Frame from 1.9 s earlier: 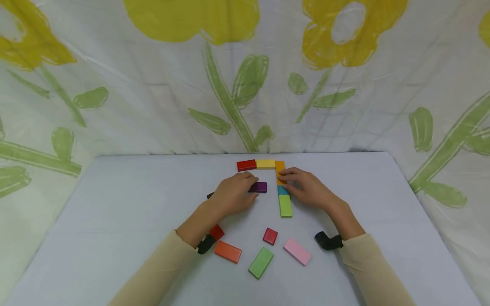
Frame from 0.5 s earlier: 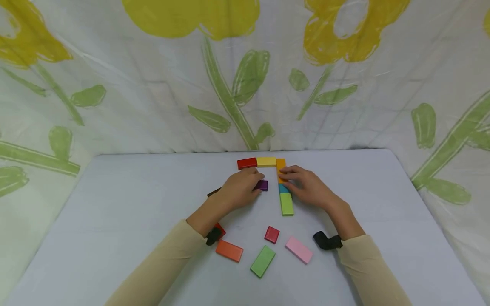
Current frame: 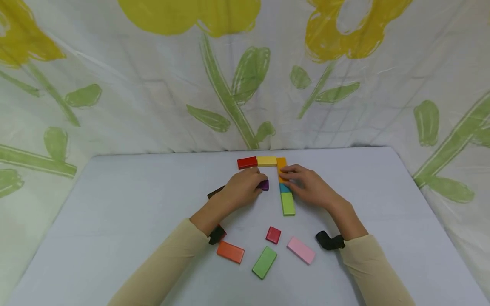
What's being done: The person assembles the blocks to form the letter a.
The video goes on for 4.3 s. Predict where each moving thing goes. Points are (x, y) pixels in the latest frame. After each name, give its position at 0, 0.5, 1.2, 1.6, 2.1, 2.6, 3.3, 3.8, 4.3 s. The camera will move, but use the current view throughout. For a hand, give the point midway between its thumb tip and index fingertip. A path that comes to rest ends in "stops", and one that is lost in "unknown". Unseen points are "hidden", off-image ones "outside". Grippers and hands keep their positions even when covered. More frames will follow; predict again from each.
purple rectangular block: (262, 185) (267, 187) (273, 187) (274, 188) (271, 188) stops
left hand: (261, 187) (266, 189) (272, 189) (273, 189) (269, 187) (253, 188) (223, 192) stops

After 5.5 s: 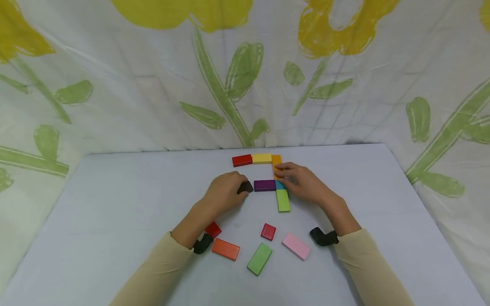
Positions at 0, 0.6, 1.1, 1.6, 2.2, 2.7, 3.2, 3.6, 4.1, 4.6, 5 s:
left hand: (244, 189) (246, 189) (246, 189) (246, 189) (246, 189) (246, 189) (246, 189) (242, 186) (224, 193) (213, 205) (206, 221)

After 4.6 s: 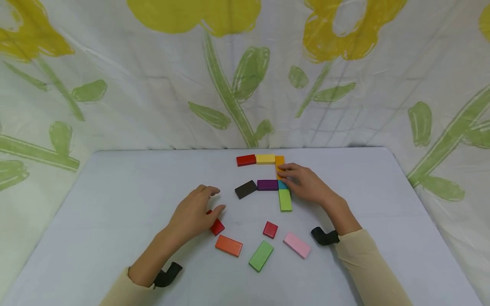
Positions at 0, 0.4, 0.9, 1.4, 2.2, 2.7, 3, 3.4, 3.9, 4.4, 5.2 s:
red rectangular block: (215, 224) (213, 222) (213, 221) (214, 222) (226, 213) (231, 210) stops
left hand: (217, 202) (210, 217) (211, 224) (211, 224) (225, 215) (231, 212) stops

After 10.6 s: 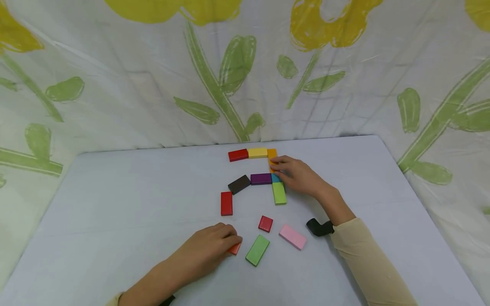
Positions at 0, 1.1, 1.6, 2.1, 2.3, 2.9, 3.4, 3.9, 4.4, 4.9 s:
coral orange rectangular block: (233, 247) (244, 233) (244, 234) (245, 232) (245, 232) (246, 231) (246, 232) (246, 231) (239, 226) (239, 226)
left hand: (232, 247) (239, 235) (240, 233) (241, 232) (242, 232) (243, 232) (245, 233) (246, 232) (233, 211) (229, 213)

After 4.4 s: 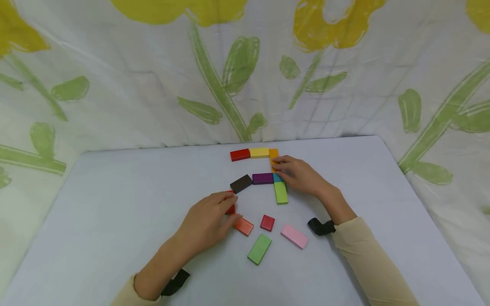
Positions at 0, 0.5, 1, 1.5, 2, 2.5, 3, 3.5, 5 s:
left hand: (235, 211) (231, 212) (239, 223) (234, 215) stops

